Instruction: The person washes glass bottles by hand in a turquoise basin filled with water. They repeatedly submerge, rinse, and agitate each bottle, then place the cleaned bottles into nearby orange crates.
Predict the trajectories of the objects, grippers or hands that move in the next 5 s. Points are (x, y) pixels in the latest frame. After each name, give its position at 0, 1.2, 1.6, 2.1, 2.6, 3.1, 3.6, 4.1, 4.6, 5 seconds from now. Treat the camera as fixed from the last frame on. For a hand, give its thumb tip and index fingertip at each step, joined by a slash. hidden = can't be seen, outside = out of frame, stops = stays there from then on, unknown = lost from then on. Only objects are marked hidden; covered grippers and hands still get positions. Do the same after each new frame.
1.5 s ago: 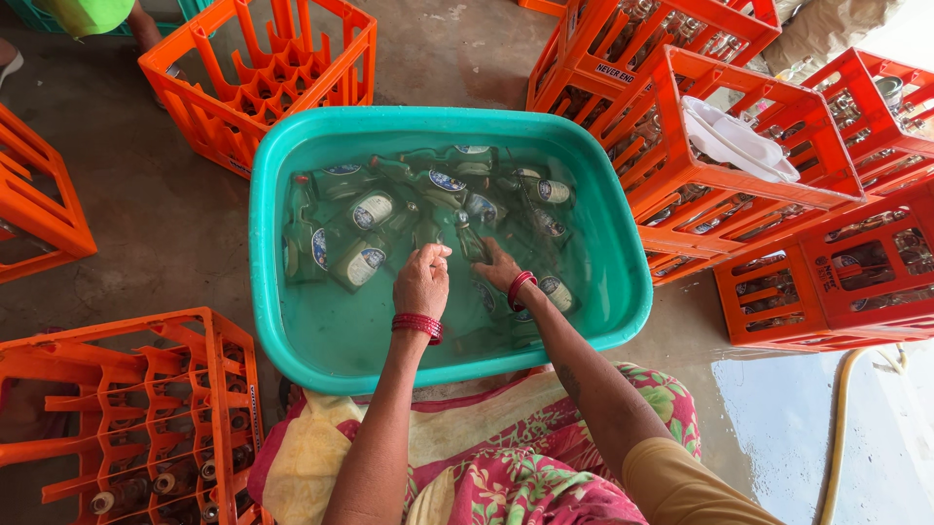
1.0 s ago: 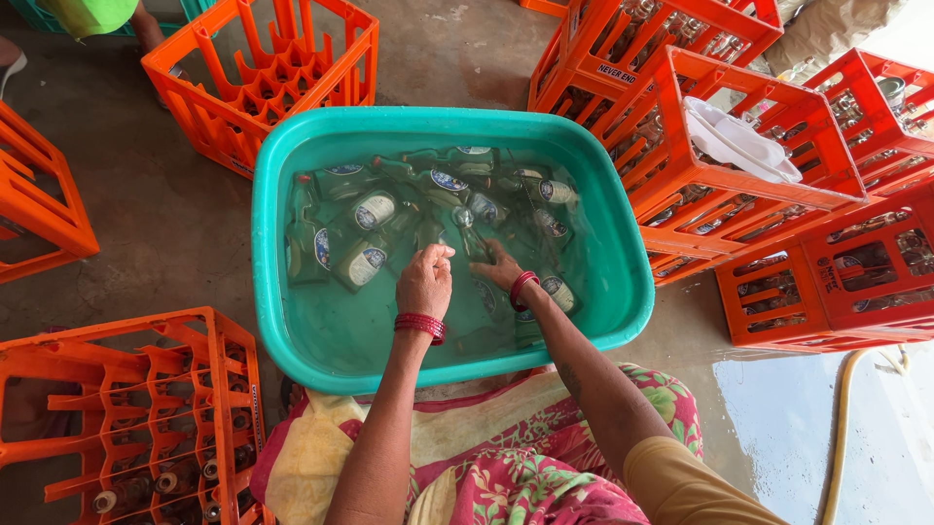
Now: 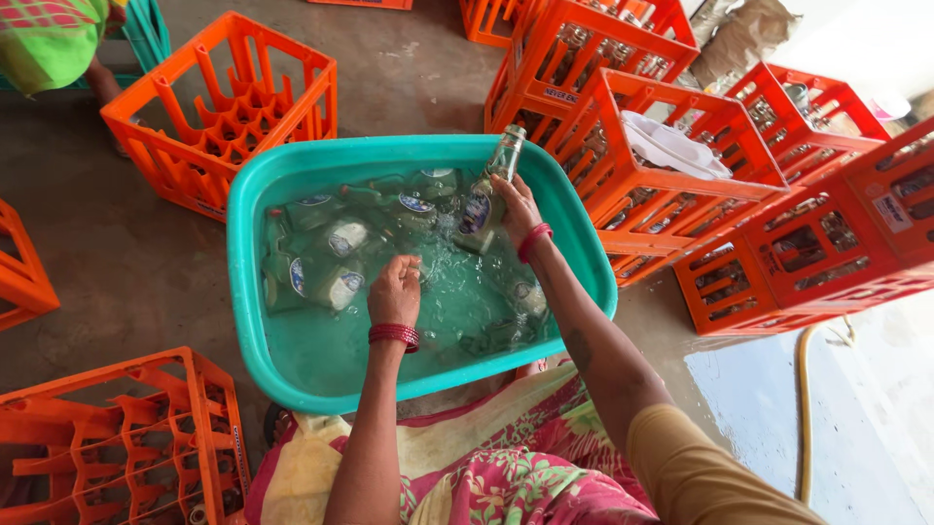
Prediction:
clear glass soda bottle with blue and white label: (486, 197) (537, 266) (541, 267) (550, 267) (551, 266) (553, 266) (554, 264) (501, 238) (459, 231) (509, 244)
left hand: (411, 275)/(416, 265) (412, 275)/(415, 265) (413, 275)/(416, 266) (415, 277)/(417, 267) (413, 275)/(417, 265) (414, 275)/(418, 266) (414, 276)/(418, 266) (476, 297)/(468, 256) (477, 284)/(432, 247) (451, 277)/(446, 251)
right hand: (493, 186)/(485, 180) (523, 266)/(518, 240) (525, 266)/(519, 238) (532, 267)/(525, 239) (531, 263)/(527, 236) (530, 262)/(528, 238) (529, 261)/(529, 241) (511, 224)/(483, 193) (445, 224)/(465, 191) (493, 223)/(491, 205)

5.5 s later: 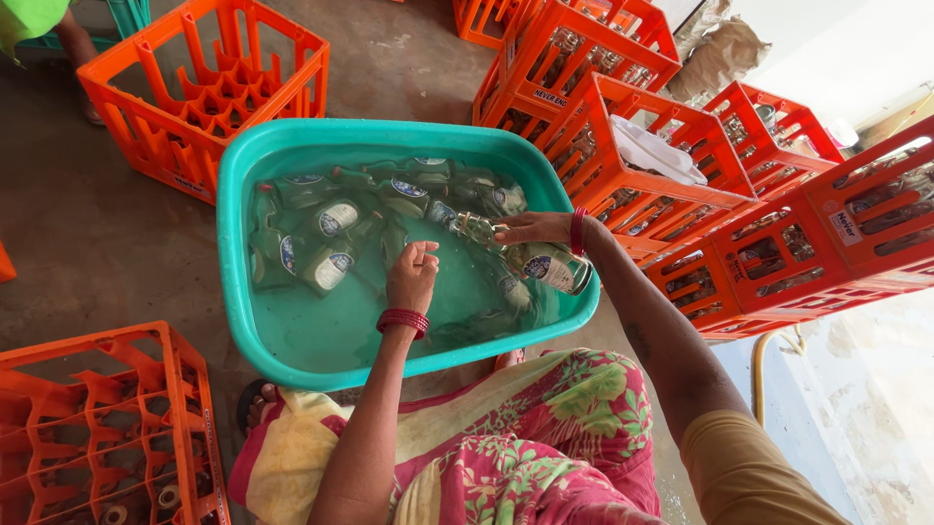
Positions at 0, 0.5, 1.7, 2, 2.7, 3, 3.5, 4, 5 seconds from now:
clear glass soda bottle with blue and white label: (525, 254) (530, 250) (473, 214) (505, 233) (525, 251) (528, 250) (533, 248) (533, 240) (513, 224)
left hand: (432, 262)/(434, 248) (430, 260)/(434, 246) (488, 283)/(450, 234) (433, 252)/(429, 229) (433, 256)/(430, 238) (432, 255)/(429, 236) (434, 253)/(431, 237) (434, 253)/(433, 236) (444, 254)/(443, 236)
right hand: (499, 238)/(497, 226) (498, 238)/(492, 244) (454, 206)/(476, 180) (485, 216)/(478, 194) (497, 243)/(484, 229) (498, 243)/(490, 231) (502, 244)/(500, 222) (497, 242)/(497, 223) (499, 262)/(481, 218)

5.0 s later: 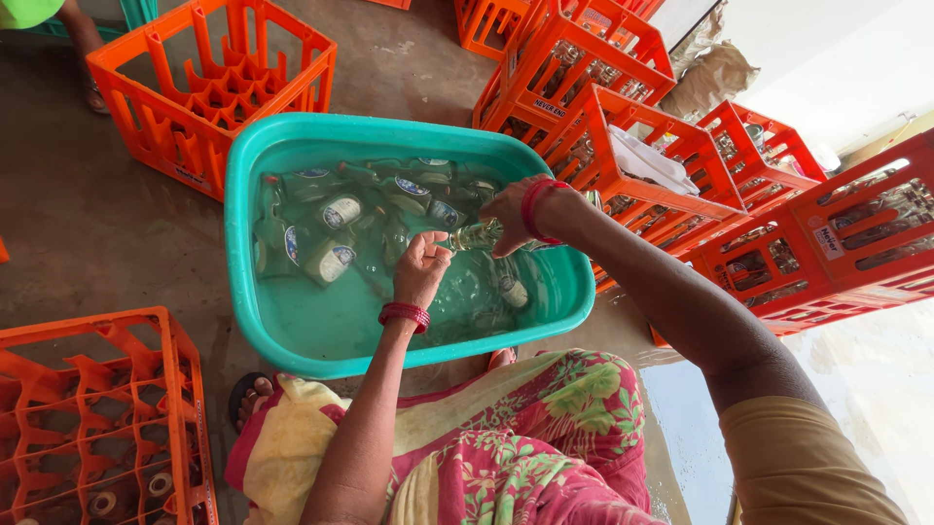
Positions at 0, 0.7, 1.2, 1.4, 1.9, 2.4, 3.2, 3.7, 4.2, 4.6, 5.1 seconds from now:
clear glass soda bottle with blue and white label: (514, 227) (502, 229) (448, 266) (242, 358) outside (94, 461) hidden hidden hidden hidden hidden
clear glass soda bottle with red-ringed mouth: (400, 185) (400, 185) (400, 185) (400, 185) (400, 185) (400, 185) (400, 185) (400, 185) (414, 199) (424, 214) (435, 271)
left hand: (446, 256)/(445, 238) (510, 196)/(478, 175) (446, 227)/(419, 216) (209, 325)/(162, 325) outside (80, 451)/(52, 457) (142, 415)/(135, 405) (368, 280)/(364, 241) (382, 301)/(367, 290) (379, 237)/(348, 221) (394, 233)/(382, 225)
right hand: (500, 262)/(484, 221) (486, 242)/(482, 171) (480, 290)/(479, 200) (518, 277)/(504, 243) (511, 297)/(503, 291) (514, 299)/(505, 300) (510, 331)/(510, 329) (512, 332)/(510, 332) (406, 241)/(408, 199) (416, 246)/(423, 204) (415, 289)/(408, 261)

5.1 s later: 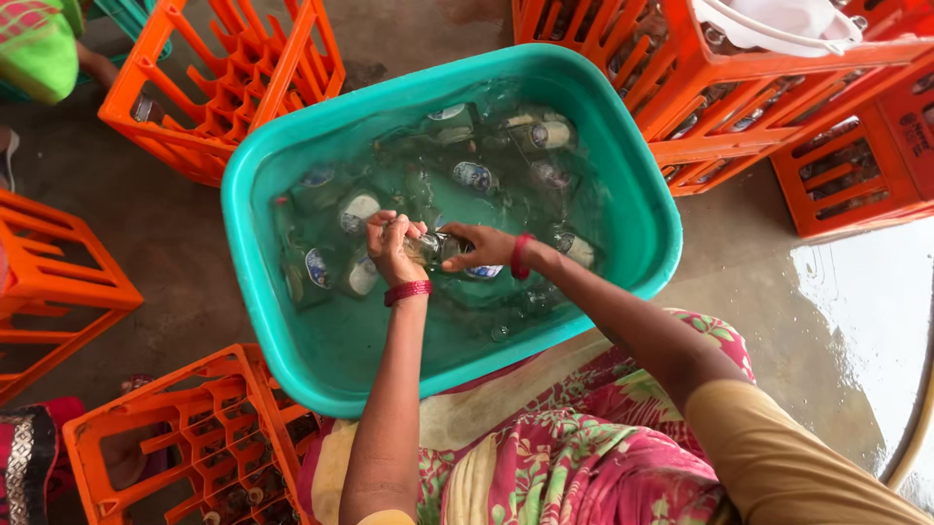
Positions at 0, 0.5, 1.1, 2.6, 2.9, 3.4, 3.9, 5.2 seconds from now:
clear glass soda bottle with red-ringed mouth: (455, 255) (457, 244) (458, 242) (459, 247) (476, 252) (479, 279) (477, 263) (492, 204)
left hand: (403, 221)/(390, 213) (432, 212)/(426, 207) (431, 215)/(436, 207) (415, 208)/(416, 217) (441, 236)/(438, 246) (468, 276)/(446, 275) (464, 273)/(463, 246) (407, 240)/(391, 211)
right hand: (447, 271)/(437, 234) (452, 254)/(462, 229) (451, 248)/(462, 222) (474, 271)/(465, 222) (491, 274)/(478, 238) (485, 297)/(464, 265) (493, 282)/(476, 243) (493, 198)/(490, 170)

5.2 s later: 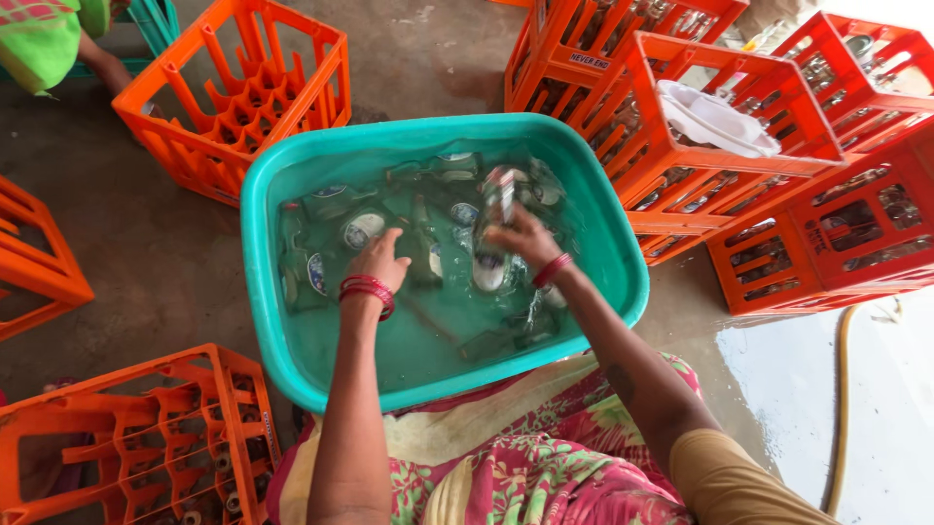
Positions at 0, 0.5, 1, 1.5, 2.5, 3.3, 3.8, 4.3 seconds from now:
clear glass soda bottle with red-ringed mouth: (495, 233) (520, 193) (568, 255) (580, 264) (587, 258) (594, 250) stops
left hand: (407, 259)/(395, 231) (409, 267)/(398, 240) (410, 269)/(401, 243) (411, 273)/(404, 250) (415, 272)/(408, 249) stops
right hand: (492, 230)/(490, 207) (533, 175)/(517, 161) (545, 255)/(534, 219) (556, 271)/(543, 231) (559, 269)/(546, 234) (568, 264)/(554, 234) stops

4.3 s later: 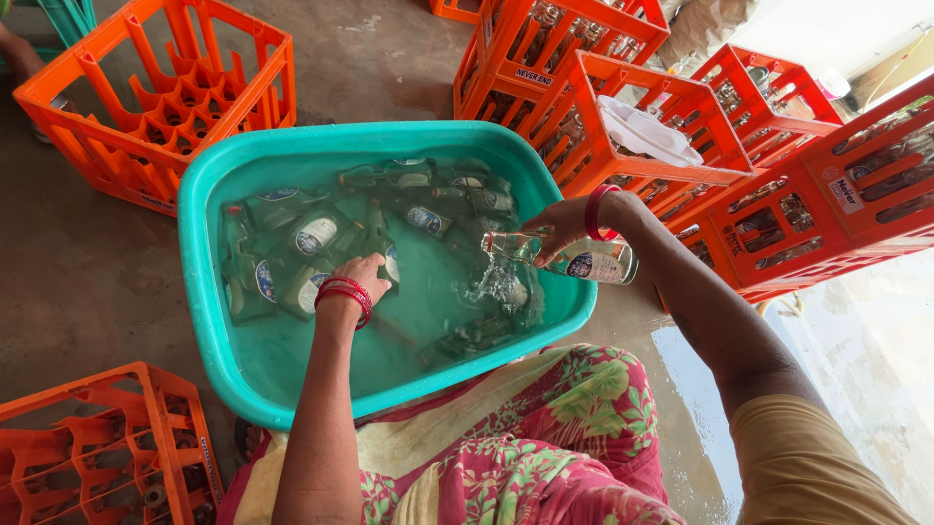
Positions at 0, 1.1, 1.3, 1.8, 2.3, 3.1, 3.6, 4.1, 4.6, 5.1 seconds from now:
clear glass soda bottle with red-ringed mouth: (562, 255) (530, 252) (525, 249) (517, 239) (464, 224) (434, 279) stops
left hand: (385, 284)/(377, 262) (456, 279)/(446, 254) (459, 278)/(453, 254) (452, 244)/(457, 249) (427, 223)/(421, 203) (409, 297)/(402, 279) stops
right hand: (537, 270)/(520, 239) (506, 269)/(498, 233) (498, 268)/(489, 233) (492, 260)/(475, 225) (455, 227)/(455, 182) (424, 267)/(434, 243) (423, 280)/(427, 257) (426, 282)/(431, 262) (427, 280)/(435, 253) (427, 280)/(432, 261)

